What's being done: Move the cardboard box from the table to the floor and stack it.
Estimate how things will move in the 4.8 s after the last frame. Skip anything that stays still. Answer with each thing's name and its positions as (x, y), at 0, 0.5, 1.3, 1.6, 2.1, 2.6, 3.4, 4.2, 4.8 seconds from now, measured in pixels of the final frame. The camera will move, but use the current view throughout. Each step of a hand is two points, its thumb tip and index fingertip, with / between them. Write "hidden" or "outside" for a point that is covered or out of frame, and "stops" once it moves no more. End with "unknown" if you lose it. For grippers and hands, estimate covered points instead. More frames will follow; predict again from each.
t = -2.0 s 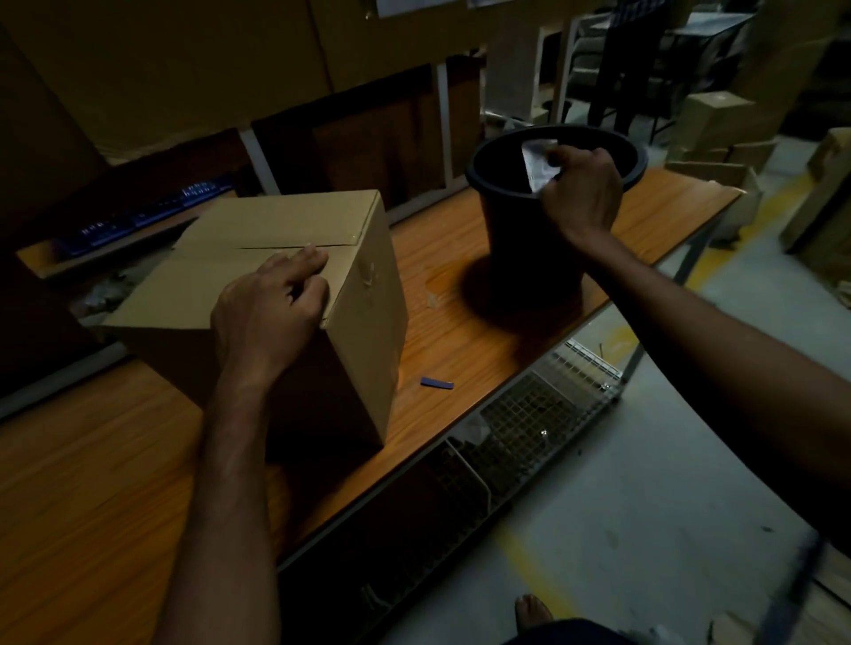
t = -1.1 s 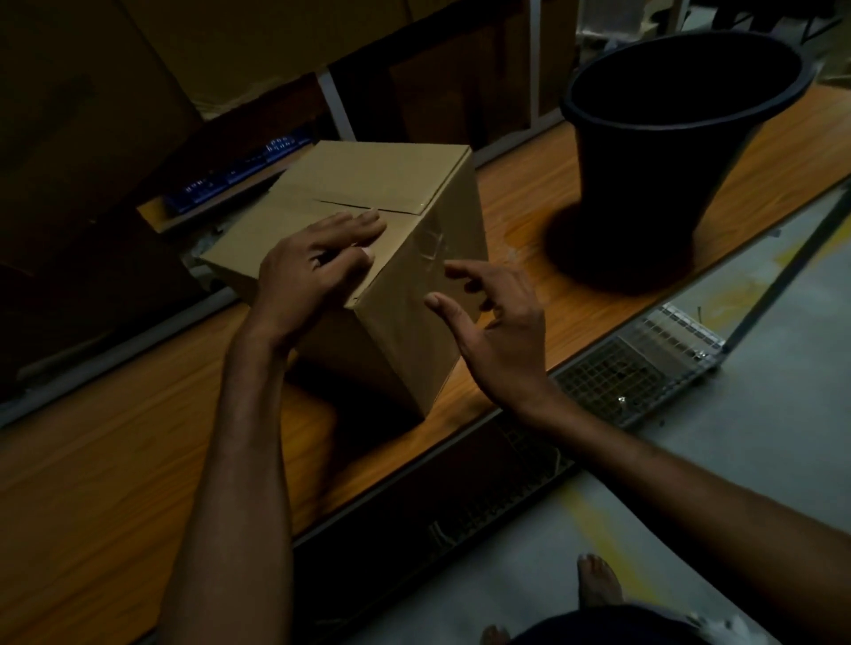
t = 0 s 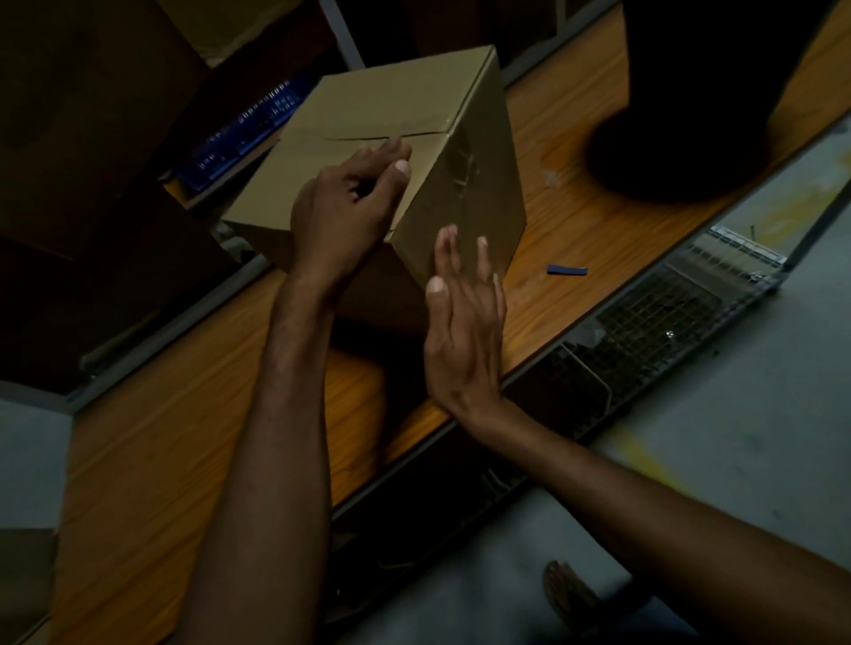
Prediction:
left hand: (405, 160)/(403, 136) (403, 160)/(400, 138) (402, 161)/(397, 140) (402, 157)/(398, 138) (402, 161)/(398, 139) (402, 160)/(399, 137) (402, 160)/(400, 137) (402, 161)/(400, 138) (347, 177)/(344, 153)
right hand: (443, 281)/(449, 232) (434, 250)/(445, 199) (432, 273)/(439, 226) (440, 271)/(449, 226) (436, 299)/(445, 254) (437, 256)/(450, 212) (424, 285)/(428, 232) (478, 297)/(452, 269) (432, 116)/(428, 108)

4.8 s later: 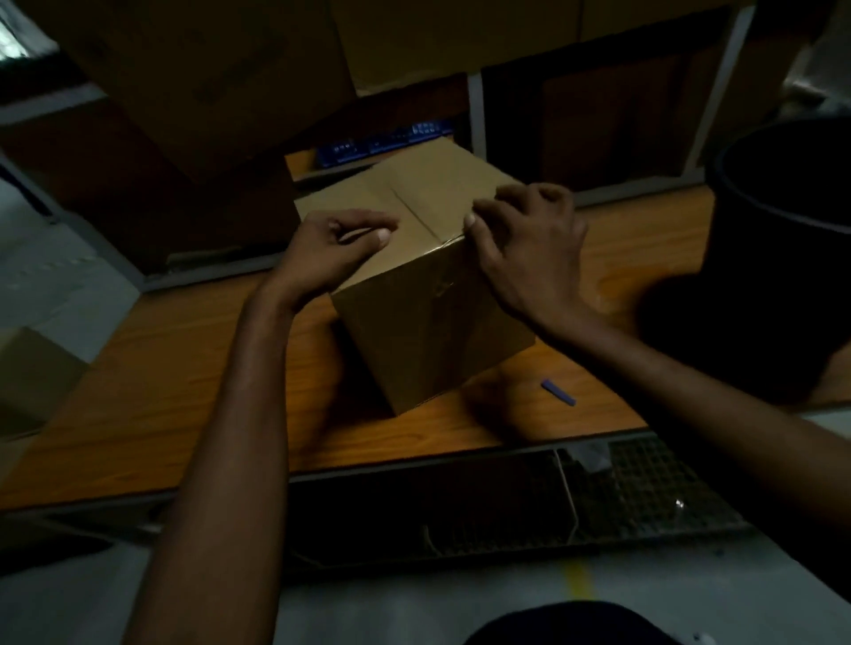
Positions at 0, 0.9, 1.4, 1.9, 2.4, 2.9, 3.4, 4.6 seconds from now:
brown cardboard box: (425, 273) (431, 267) (428, 269) (259, 255) outside outside outside outside
left hand: (387, 235)/(396, 215) (370, 220)/(346, 248) (360, 237)/(324, 251) (199, 318)/(153, 311) outside outside outside outside
right hand: (476, 220)/(485, 209) (442, 189)/(464, 160) (419, 183)/(435, 190) (300, 262)/(340, 174) outside outside outside outside

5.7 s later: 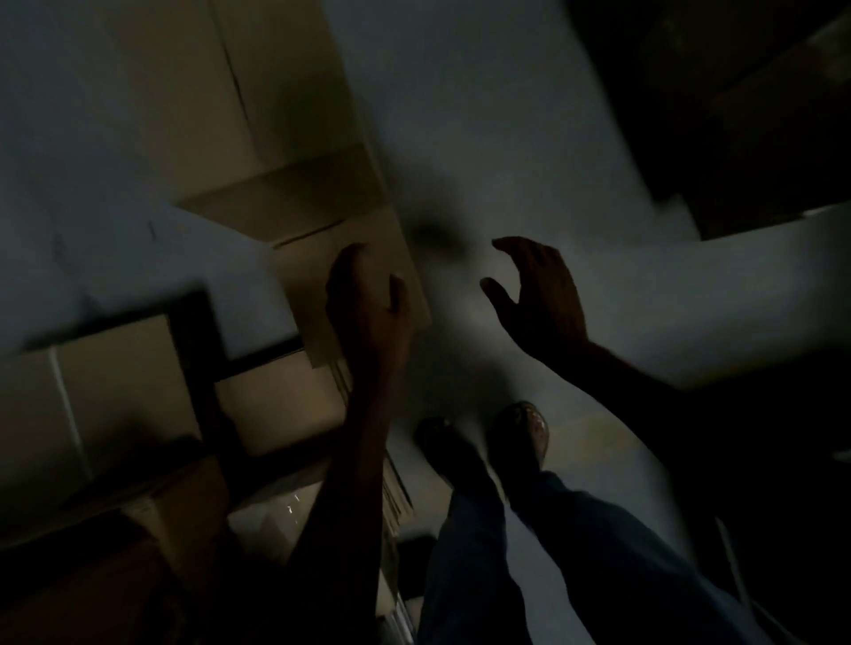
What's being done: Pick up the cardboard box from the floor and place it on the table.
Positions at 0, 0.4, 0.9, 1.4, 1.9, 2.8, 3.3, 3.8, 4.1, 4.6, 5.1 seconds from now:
left hand: (400, 273)/(370, 247) (817, 103)/(815, 21) unknown
right hand: (494, 277)/(508, 242) outside unknown

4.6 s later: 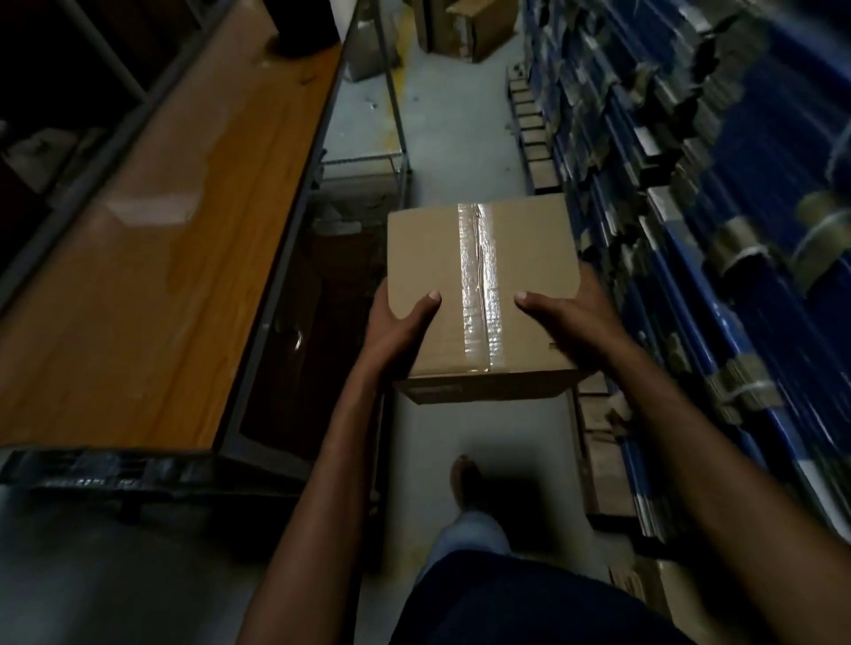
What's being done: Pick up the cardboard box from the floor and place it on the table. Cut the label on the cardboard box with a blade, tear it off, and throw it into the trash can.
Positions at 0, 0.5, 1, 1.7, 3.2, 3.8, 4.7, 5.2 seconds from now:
brown cardboard box: (484, 299) (391, 65) outside (217, 49) (237, 0) (237, 0) outside outside
small blue blade: hidden hidden hidden (307, 26) (317, 73) (315, 1) outside outside
white and yellow barcode label: (435, 391) (358, 136) (294, 42) (236, 65) (269, 27) (269, 27) (269, 22) (266, 17)
left hand: (434, 289)/(412, 273) (341, 43)/(315, 40) outside (160, 18)/(125, 18) outside outside outside outside
right hand: (508, 286)/(545, 254) (430, 28)/(448, 10) outside outside (336, 88)/(314, 78) (314, 10)/(313, 18) outside outside

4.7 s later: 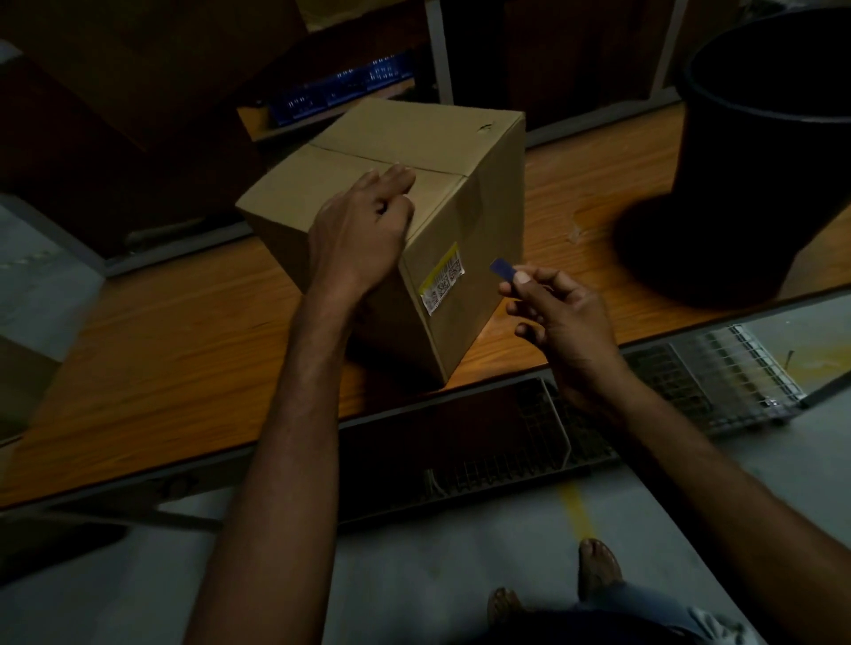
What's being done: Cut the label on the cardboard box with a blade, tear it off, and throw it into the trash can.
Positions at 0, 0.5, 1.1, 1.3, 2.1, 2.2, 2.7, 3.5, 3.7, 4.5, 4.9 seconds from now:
brown cardboard box: (403, 233) (407, 221) (415, 212) (408, 220) stops
small blue blade: (509, 274) (511, 257) (457, 323) (455, 323) (506, 330) (502, 331) (462, 322) (454, 317) stops
white and yellow barcode label: (440, 279) (458, 265) stops
left hand: (403, 189)/(410, 163) (419, 179)/(418, 153) (425, 190)/(430, 160) (424, 188)/(428, 159) (422, 185)/(430, 160) (420, 187)/(427, 160) (420, 188)/(430, 164) (418, 186)/(425, 170) (415, 187)/(423, 174) (418, 185)/(429, 172) (417, 188)/(428, 182)
right hand: (521, 276)/(515, 272) (522, 267)/(513, 260) (460, 341)/(462, 318) (460, 342)/(464, 317) (508, 341)/(496, 329) (507, 341)/(496, 332) (471, 338)/(470, 320) (461, 331)/(465, 314) stops

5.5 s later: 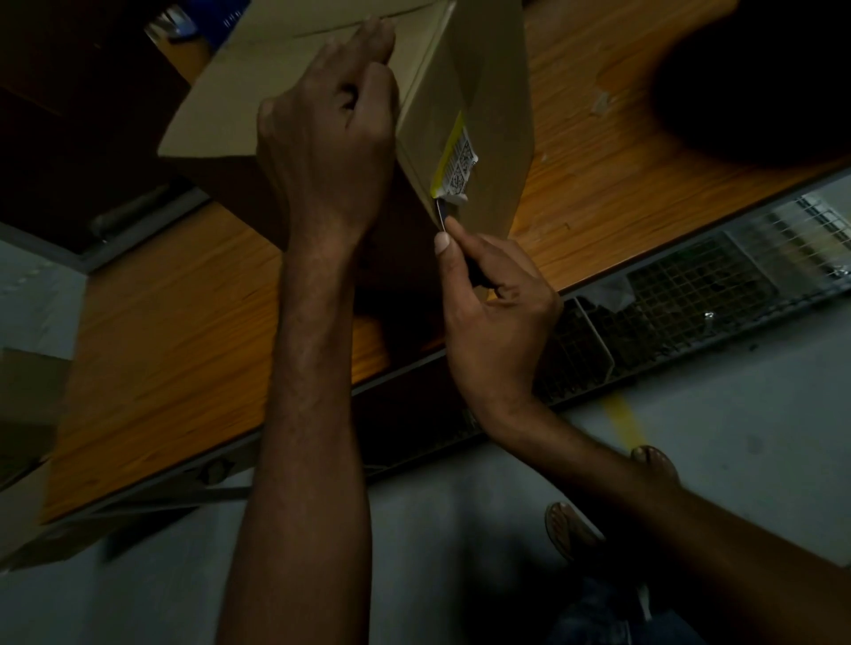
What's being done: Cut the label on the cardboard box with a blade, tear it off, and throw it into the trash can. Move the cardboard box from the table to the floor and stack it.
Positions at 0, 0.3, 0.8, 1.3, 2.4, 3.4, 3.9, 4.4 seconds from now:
small blue blade: (441, 219) (440, 224) (437, 197) (529, 187) hidden (581, 236) stops
white and yellow barcode label: (455, 161) (455, 165) (457, 158) (459, 163) (457, 162) (616, 111) outside hidden
left hand: (366, 60)/(383, 63) (361, 64)/(377, 85) (369, 57)/(389, 41) (372, 60)/(381, 19) (367, 59)/(377, 18) (373, 59)/(382, 19) (383, 45)/(389, 8) (385, 44)/(388, 4)
right hand: (455, 246)/(456, 226) (449, 248)/(452, 226) (451, 227)/(452, 206) (540, 203)/(541, 184) (474, 203)/(480, 175) (640, 105)/(636, 107) outside outside

